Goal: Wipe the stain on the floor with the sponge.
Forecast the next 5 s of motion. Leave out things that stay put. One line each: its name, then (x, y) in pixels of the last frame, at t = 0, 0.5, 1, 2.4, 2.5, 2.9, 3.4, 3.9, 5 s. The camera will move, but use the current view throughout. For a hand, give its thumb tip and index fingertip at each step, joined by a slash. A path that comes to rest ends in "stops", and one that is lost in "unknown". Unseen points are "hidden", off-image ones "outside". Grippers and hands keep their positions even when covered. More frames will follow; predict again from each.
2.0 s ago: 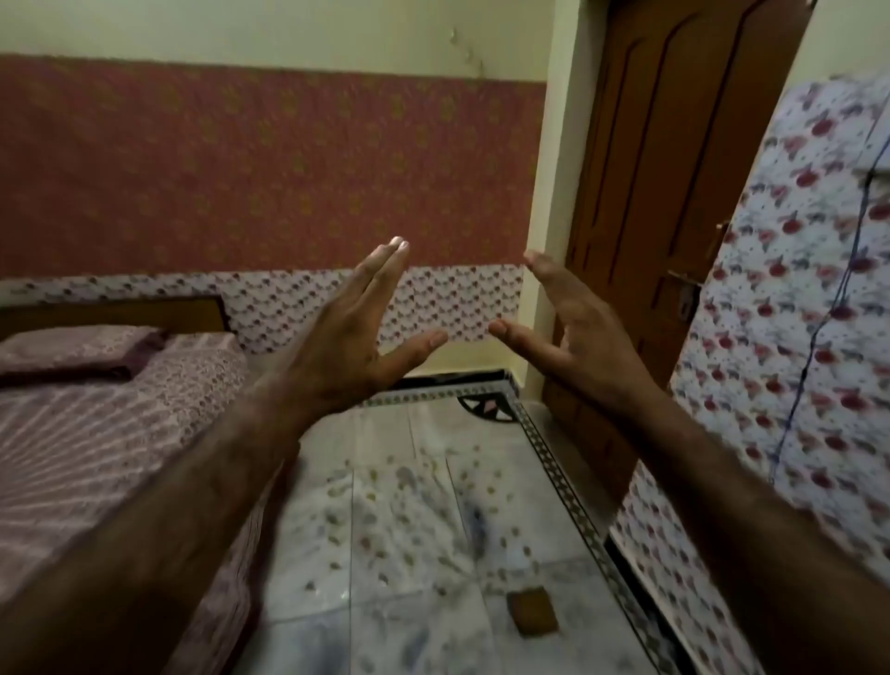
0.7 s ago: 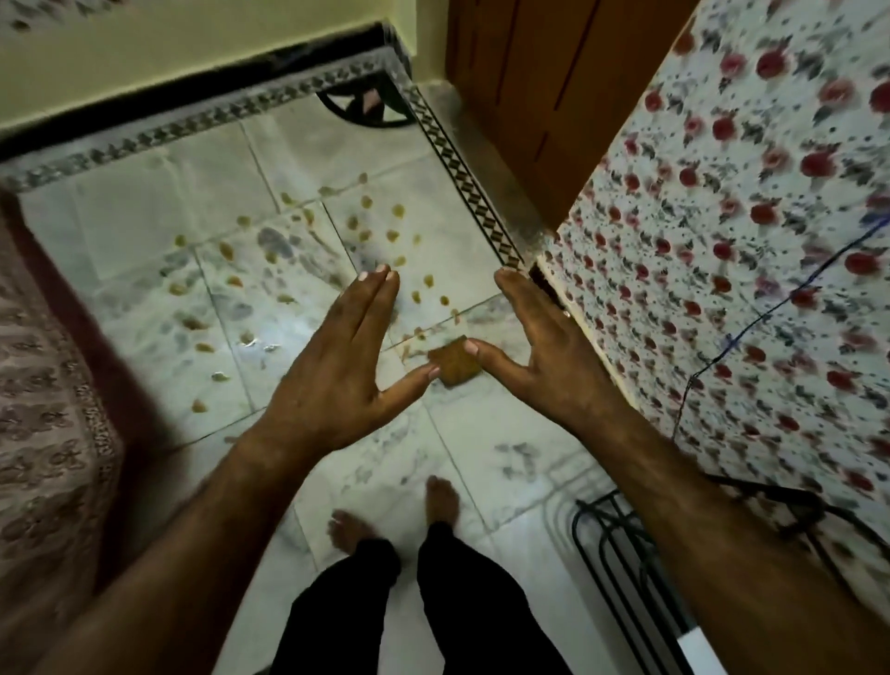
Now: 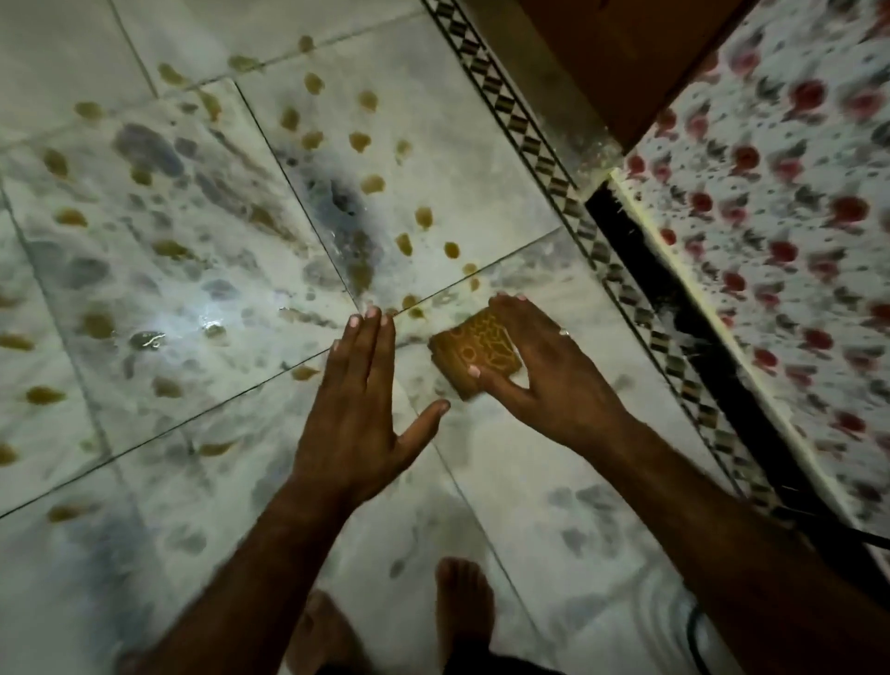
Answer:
brownish-yellow sponge cloth: (476, 352) (465, 351) (473, 355) (430, 354) (411, 338) (405, 268) (475, 297) (366, 341) (315, 373)
left hand: (442, 397)/(383, 314) (411, 388)/(376, 347) (399, 376)/(367, 344) (374, 370)/(354, 344) (373, 371)/(353, 346) (374, 369)/(355, 345) (375, 368)/(355, 343) (340, 396)/(319, 377) (291, 417)/(261, 401)
right hand: (475, 367)/(491, 300) (447, 359)/(441, 330) (448, 363)/(453, 329) (408, 359)/(407, 326) (390, 343)/(383, 313) (384, 269)/(379, 242) (459, 291)/(469, 266) (346, 352)/(331, 324) (295, 392)/(272, 369)

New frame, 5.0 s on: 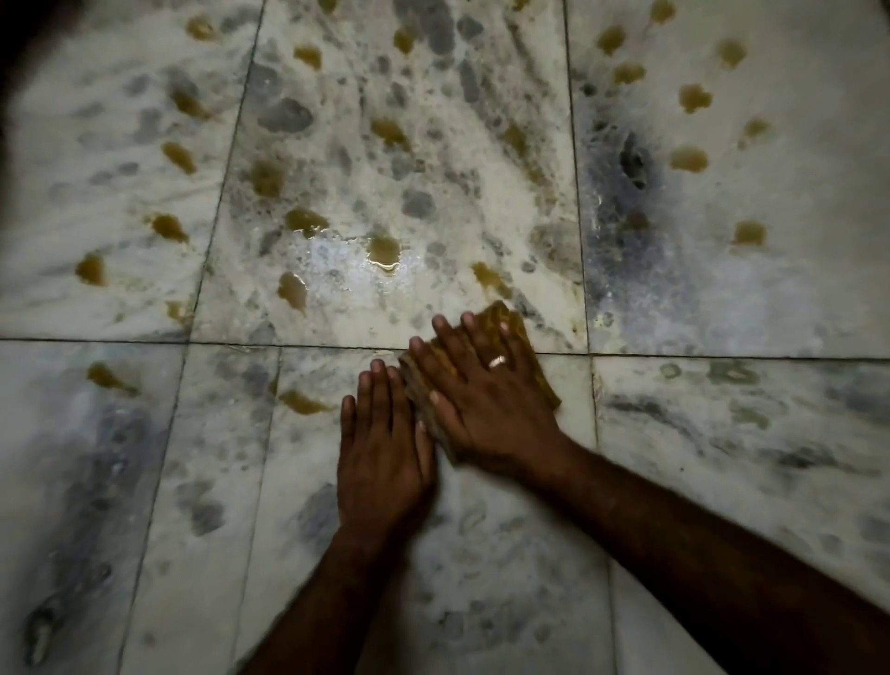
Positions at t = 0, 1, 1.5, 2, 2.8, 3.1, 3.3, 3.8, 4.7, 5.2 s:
brownish-yellow sponge cloth: (480, 379) (461, 442) (449, 296) (362, 441) (424, 332) (431, 366) (429, 363) (377, 399) (318, 318) (170, 379)
left hand: (413, 422)/(385, 375) (350, 437)/(310, 397) (273, 419)/(225, 389) (258, 423)/(225, 386) (266, 420)/(229, 381) (268, 421)/(231, 384) (267, 417)/(230, 381) (265, 415)/(229, 382) (225, 416)/(190, 388) (101, 446)/(63, 437)
right hand: (440, 390)/(426, 340) (424, 463)/(409, 402) (416, 301)/(417, 258) (323, 466)/(304, 408) (396, 334)/(401, 284) (404, 366)/(414, 309) (401, 360)/(413, 305) (347, 411)/(350, 348) (294, 336)/(281, 283) (154, 416)/(109, 387)

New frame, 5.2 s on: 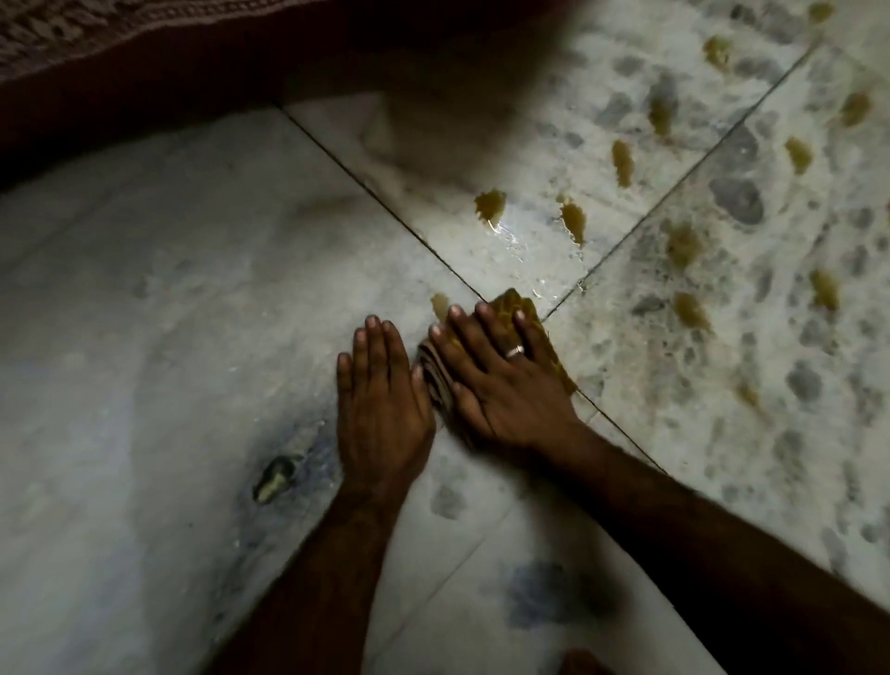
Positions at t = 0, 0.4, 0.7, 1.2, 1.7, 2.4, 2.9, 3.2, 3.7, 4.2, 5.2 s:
brownish-yellow sponge cloth: (496, 362) (565, 298) (532, 364) (462, 229) (589, 274) (571, 178) (567, 245) (559, 159) (668, 238) (614, 123) (713, 224)
left hand: (409, 369)/(379, 330) (414, 363)/(384, 322) (411, 363)/(382, 322) (400, 359)/(364, 324) (396, 358)/(362, 320) (416, 285)/(373, 257) (454, 206)/(423, 170) (460, 208)/(441, 171) (461, 206)/(445, 168) (533, 185)/(509, 147) (555, 226)/(545, 178)
right hand: (462, 380)/(445, 325) (535, 298)/(536, 244) (492, 379)/(486, 323) (427, 236)/(413, 194) (557, 282)/(553, 228) (538, 181)/(532, 142) (530, 251)/(523, 203) (528, 159)/(523, 120) (640, 232)/(649, 190) (585, 114)/(589, 75) (690, 212)/(696, 175)

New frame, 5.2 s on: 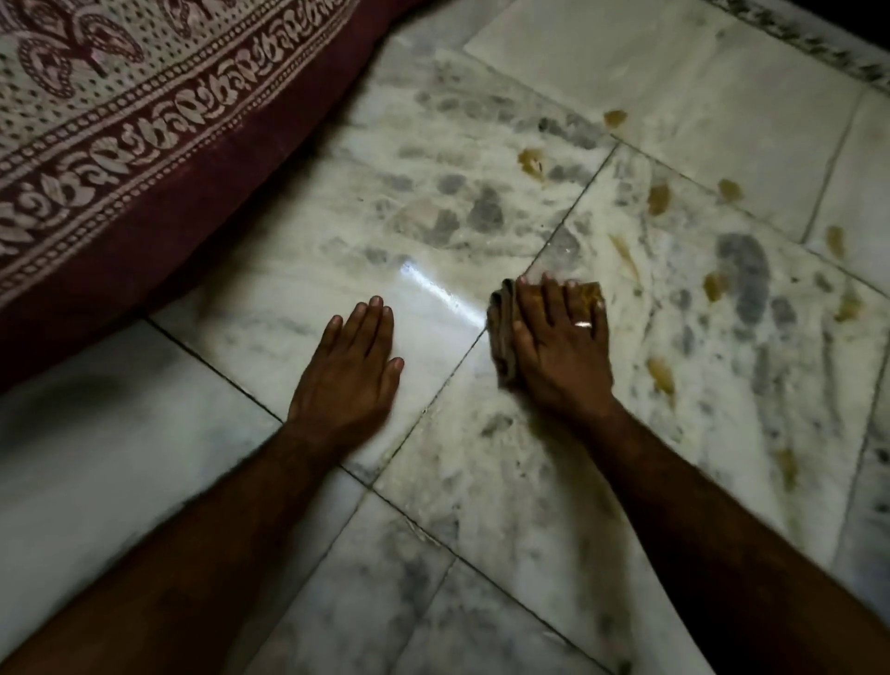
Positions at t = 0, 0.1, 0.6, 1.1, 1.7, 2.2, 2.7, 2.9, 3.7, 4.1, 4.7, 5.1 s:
brownish-yellow sponge cloth: (548, 331) (581, 368) (505, 444) (697, 485) (609, 482) (841, 525) (713, 599) (737, 540) outside (814, 655) outside outside
left hand: (394, 357)/(381, 307) (397, 370)/(386, 319) (414, 408)/(404, 356) (439, 432)/(420, 378) (507, 403)/(490, 348) (544, 406)/(533, 352) (609, 485)/(601, 424) (618, 516)/(612, 451) (662, 619)/(649, 533) (696, 626)/(686, 546) (767, 615)/(759, 536) (830, 603)/(827, 535)
right hand: (522, 325)/(526, 284) (555, 361)/(563, 318) (468, 445)/(467, 391) (673, 474)/(686, 425) (575, 479)/(574, 425) (821, 505)/(835, 468) (677, 584)/(696, 524) (712, 528)/(721, 478) outside (787, 638)/(805, 583) outside outside

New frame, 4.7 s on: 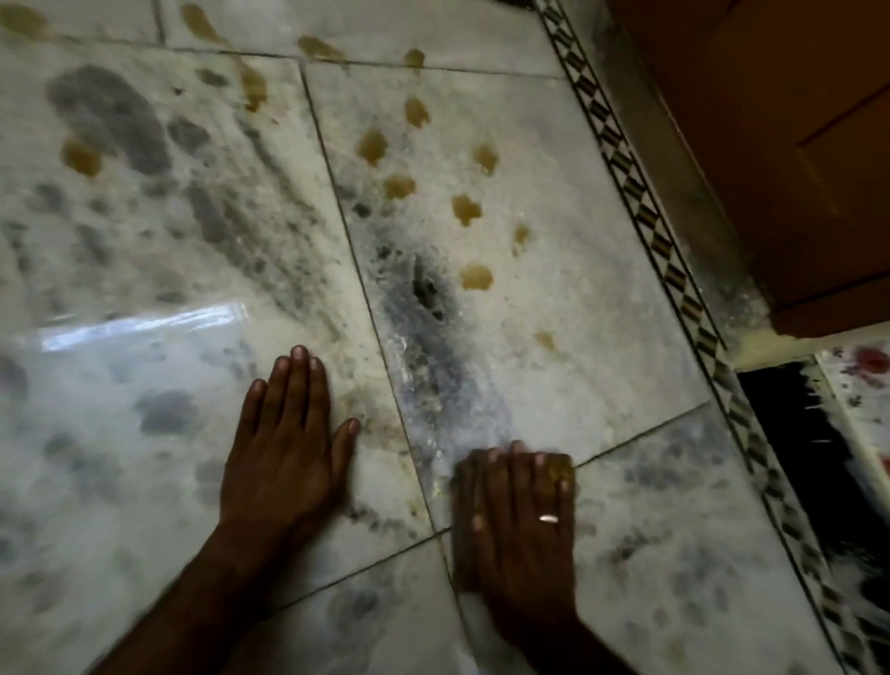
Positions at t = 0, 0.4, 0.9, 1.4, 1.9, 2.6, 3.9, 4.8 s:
brownish-yellow sponge cloth: (513, 515) (491, 367) (571, 423) (555, 432) (555, 437) (498, 390) (472, 312) (485, 298)
left hand: (346, 420)/(305, 363) (386, 361)/(359, 309) (388, 363)/(359, 308) (394, 355)/(364, 308) (396, 368)/(362, 319) (396, 357)/(360, 310) (396, 312)/(366, 269) (360, 256)/(320, 219)
right hand: (487, 514)/(503, 460) (470, 358)/(475, 313) (556, 412)/(583, 381) (535, 408)/(555, 383) (533, 419)/(556, 387) (473, 407)/(459, 354) (445, 320)/(432, 273) (459, 302)/(453, 257)

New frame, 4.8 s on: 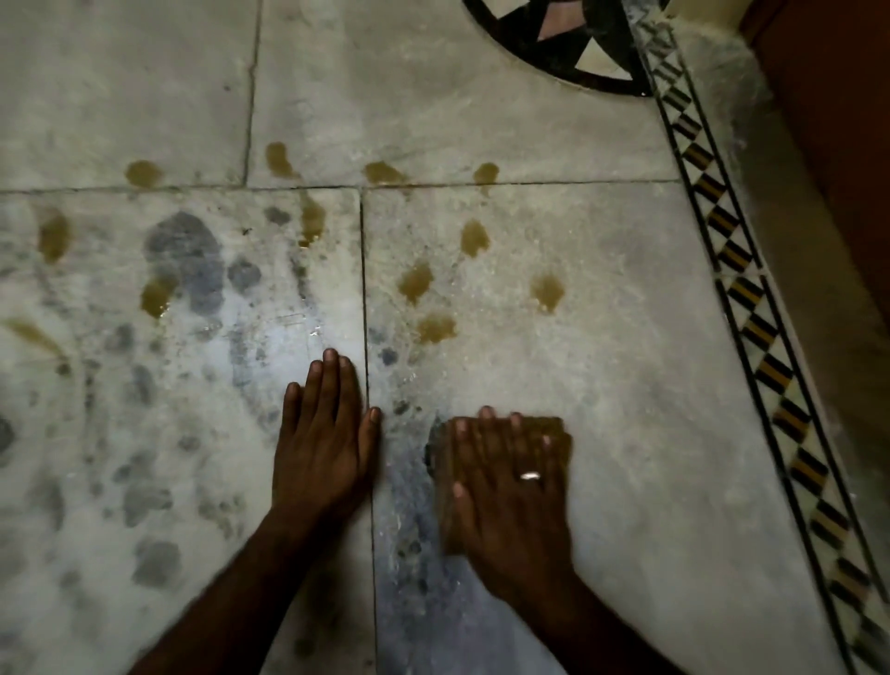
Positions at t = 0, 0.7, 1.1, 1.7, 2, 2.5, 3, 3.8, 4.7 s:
brownish-yellow sponge cloth: (501, 483) (562, 314) (448, 413) (543, 265) (539, 418) (354, 339) (403, 433) (365, 337) (290, 297)
left hand: (369, 412)/(341, 363) (350, 418)/(324, 368) (351, 407)/(328, 356) (347, 341)/(332, 294) (340, 349)/(321, 300) (273, 397)/(247, 354) (164, 403)/(134, 359) (74, 397)/(35, 364) (45, 407)/outside
right hand: (469, 481)/(472, 423) (539, 314)/(547, 275) (413, 412)/(414, 357) (523, 260)/(533, 229) (523, 414)/(545, 371) (325, 345)/(318, 299) (376, 444)/(375, 388) (340, 336)/(359, 294) (263, 294)/(281, 254)

